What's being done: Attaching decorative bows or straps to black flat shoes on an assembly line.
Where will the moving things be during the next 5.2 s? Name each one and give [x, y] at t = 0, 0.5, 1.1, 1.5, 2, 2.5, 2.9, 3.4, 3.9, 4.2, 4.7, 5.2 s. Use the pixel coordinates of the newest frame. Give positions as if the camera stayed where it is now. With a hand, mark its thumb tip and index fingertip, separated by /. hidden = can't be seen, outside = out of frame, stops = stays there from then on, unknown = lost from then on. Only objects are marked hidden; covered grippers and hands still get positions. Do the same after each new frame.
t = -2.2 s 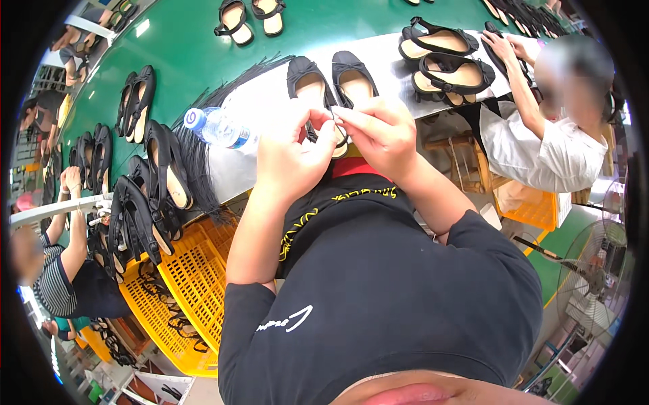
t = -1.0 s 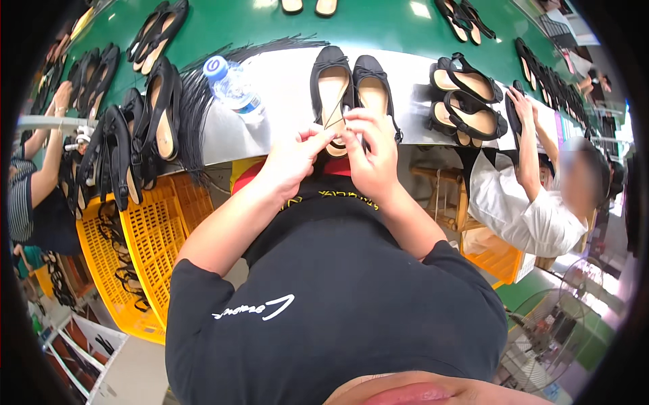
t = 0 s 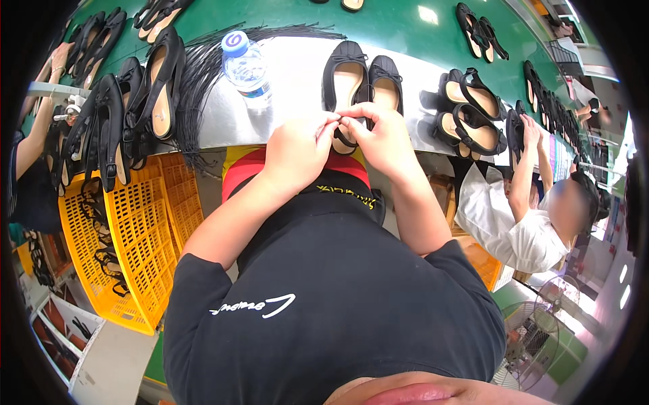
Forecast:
black slingback flat shoe: [345, 86] [345, 86] [345, 86] [345, 86] [345, 86] [351, 95] [443, 13] [426, 5] stops
black slingback flat shoe: [385, 89] [385, 89] [385, 89] [385, 89] [385, 89] [388, 102] [468, 31] [451, 17] stops
thin black cord: [340, 118] [356, 120] [370, 112] [397, 117] [381, 112] hidden hidden hidden hidden hidden hidden hidden
black slingback flat shoe: [473, 94] [473, 94] [473, 94] [473, 94] [473, 94] [473, 94] [473, 94] [475, 97] [452, 63] [371, 76] [348, 81] [348, 81]
black slingback flat shoe: [471, 130] [471, 130] [471, 130] [471, 130] [471, 130] [471, 130] [471, 130] [464, 127] [445, 96] [406, 77] [391, 82] [391, 82]
left hand: [335, 123]/[335, 115] [347, 118]/[344, 116] [363, 116]/[365, 107] [385, 118]/[383, 111] [369, 113]/[370, 108] [343, 109]/[340, 80] [341, 113]/[343, 91] [336, 111]/[339, 95] [333, 102]/[341, 99] [273, 168]/[280, 168] [188, 168]/[181, 159] [205, 149]/[201, 142]
right hand: [346, 120]/[342, 116] [360, 117]/[351, 119] [373, 121]/[376, 113] [409, 124]/[411, 114] [387, 120]/[391, 114] [368, 105]/[379, 109] [457, 8]/[463, 9] [479, 121]/[480, 108] [472, 89]/[473, 75] [431, 76]/[420, 67] [213, 156]/[207, 149] [216, 153]/[218, 150]

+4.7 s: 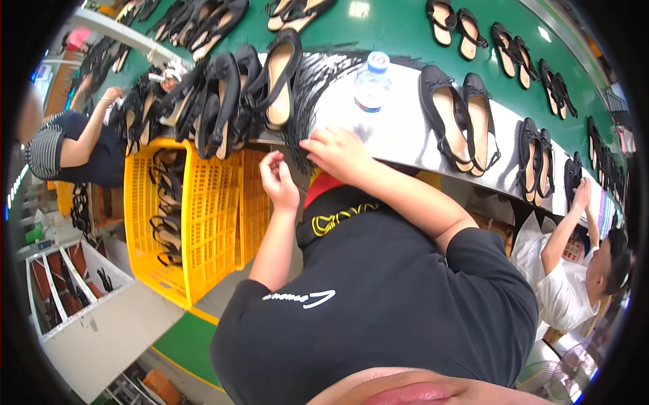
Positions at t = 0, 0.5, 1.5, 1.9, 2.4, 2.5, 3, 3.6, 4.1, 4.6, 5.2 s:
black slingback flat shoe: [444, 117] [444, 117] [444, 117] [444, 117] [425, 109] [422, 109] [420, 109] [416, 109] [421, 112] [417, 110] [414, 110]
black slingback flat shoe: [479, 122] [479, 122] [479, 122] [479, 122] [464, 117] [460, 116] stops
thin black cord: hidden [310, 146] [435, 204] [466, 182] [493, 161] [491, 165] [452, 117] [451, 111] stops
left hand: [282, 163]/[276, 153] [305, 150]/[304, 142] [375, 175]/[368, 177] [447, 152]/[448, 142] [452, 123]/[450, 108] [449, 121]/[446, 110] [449, 116]/[442, 110] [448, 108]/[441, 102] [452, 116]/[444, 107] [452, 111]/[445, 106] [446, 110]/[442, 103]
right hand: [314, 158]/[311, 149] [322, 155]/[324, 153] [505, 236]/[498, 249] [551, 266]/[542, 271] [467, 120]/[463, 116] [461, 123]/[459, 120] [457, 121]/[458, 120] [455, 119]/[456, 118] [455, 121]/[456, 120] [456, 121]/[457, 118] [455, 115]/[453, 114]

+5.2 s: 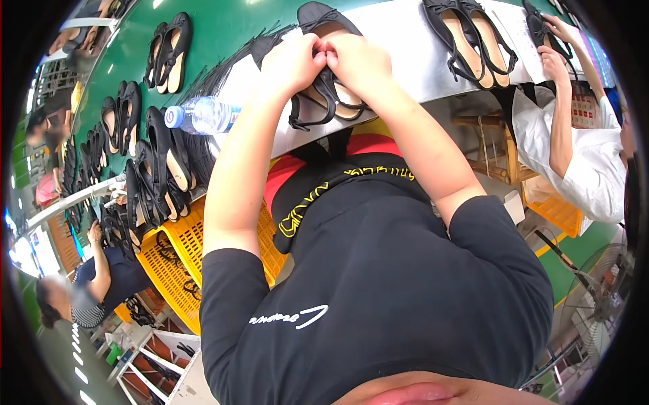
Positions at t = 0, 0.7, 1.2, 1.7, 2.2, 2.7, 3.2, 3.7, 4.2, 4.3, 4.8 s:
thin black cord: [329, 51] [328, 49] [329, 51] [325, 52] [326, 53] [325, 53] [322, 55] [326, 48] [400, 79] [407, 81] [347, 48]
left hand: [323, 54]/[317, 49] [323, 53]/[317, 49] [322, 55]/[317, 49] [320, 55]/[316, 48] [320, 57]/[316, 50] [320, 57]/[314, 49] [320, 56]/[315, 49] [321, 49]/[316, 47] [279, 87]/[276, 83] [293, 100]/[289, 95] [358, 117]/[350, 109]
right hand: [333, 53]/[333, 52] [339, 51]/[334, 45] [338, 49]/[338, 45] [333, 50]/[334, 47] [335, 51]/[334, 47] [334, 51]/[335, 48] [331, 55]/[334, 51] [331, 51]/[330, 42] [446, 100]/[452, 116] [467, 111]/[471, 129] [359, 46]/[377, 44]

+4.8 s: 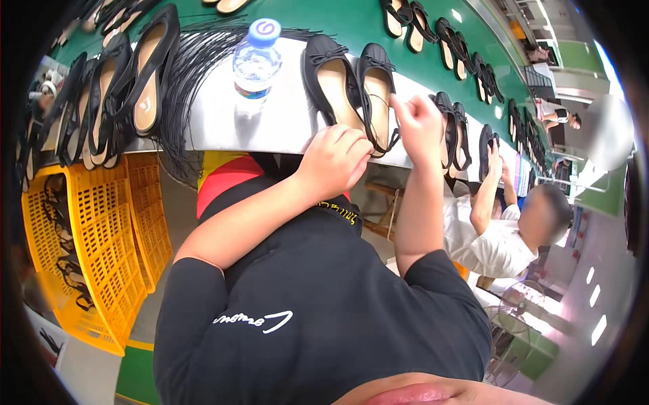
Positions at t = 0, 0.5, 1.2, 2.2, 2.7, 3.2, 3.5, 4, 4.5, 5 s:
black slingback flat shoe: [335, 91] [311, 85] stops
thin black cord: [381, 99] [355, 93] [333, 87] [334, 88] [330, 79] [324, 83] [323, 87] [324, 87] [334, 84] [325, 113]
left hand: [364, 157]/[366, 147] [335, 133]/[336, 122] [325, 94]/[321, 87] [323, 87]/[325, 83] [321, 84]/[319, 80] [318, 84]/[318, 80] [321, 92]/[320, 84] [322, 87]/[318, 84] [325, 88]/[318, 83] [310, 110]/[304, 105]
right hand: [394, 105]/[404, 111] [361, 78]/[355, 73] [342, 89]/[343, 83] [343, 92]/[346, 92] [339, 81]/[337, 80] [332, 86]/[330, 83] [331, 88]/[330, 85] [332, 90]/[330, 86] [345, 89]/[345, 80] [341, 127]/[340, 115]

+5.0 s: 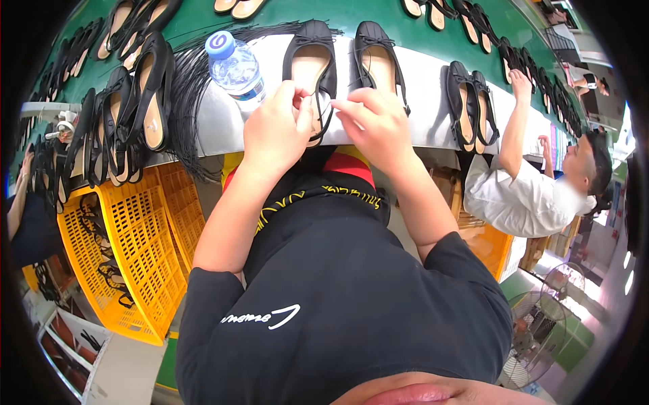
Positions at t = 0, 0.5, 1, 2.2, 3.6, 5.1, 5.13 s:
black slingback flat shoe: [309, 79] [309, 79] [309, 79] [309, 79] [338, 77] [334, 73] [334, 73]
thin black cord: [323, 101] [323, 91] [326, 93] [363, 77] [366, 91] [368, 116] [368, 115]
left hand: [307, 101]/[303, 97] [310, 100]/[302, 95] [309, 103]/[305, 92] [360, 76]/[356, 62] [319, 106]/[315, 83] [357, 103]/[360, 113] [354, 103]/[357, 112]
right hand: [343, 113]/[339, 102] [350, 107]/[348, 103] [360, 107]/[353, 102] [362, 83]/[364, 80] [380, 96]/[379, 90] [372, 131]/[376, 127] [372, 129]/[376, 125]

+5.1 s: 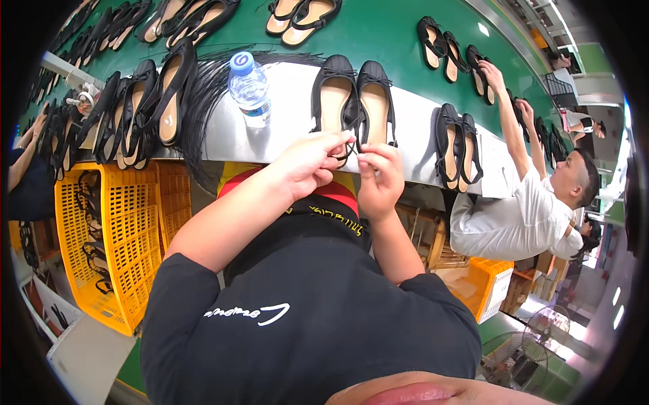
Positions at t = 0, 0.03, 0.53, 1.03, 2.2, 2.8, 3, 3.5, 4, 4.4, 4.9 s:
thin black cord: [355, 145] [355, 144] [324, 114] [332, 126] [381, 120] [390, 132] [379, 130] [360, 141] [374, 143] [372, 135] [372, 135]
left hand: [347, 132]/[349, 141] [345, 132]/[346, 141] [328, 133]/[329, 131] [325, 132]/[327, 127] [373, 124]/[370, 120] [381, 129]/[380, 126] [369, 123]/[372, 118] [352, 145]/[359, 133] [358, 140]/[359, 137] [342, 136]/[348, 124] [317, 146]/[309, 111]
right hand: [357, 158]/[361, 155] [358, 157]/[361, 153] [331, 118]/[330, 114] [338, 130]/[337, 125] [380, 123]/[383, 120] [385, 141]/[392, 120] [378, 143]/[380, 126] [363, 151]/[367, 142] [384, 150]/[387, 149] [407, 143]/[409, 133] [392, 139]/[390, 136]

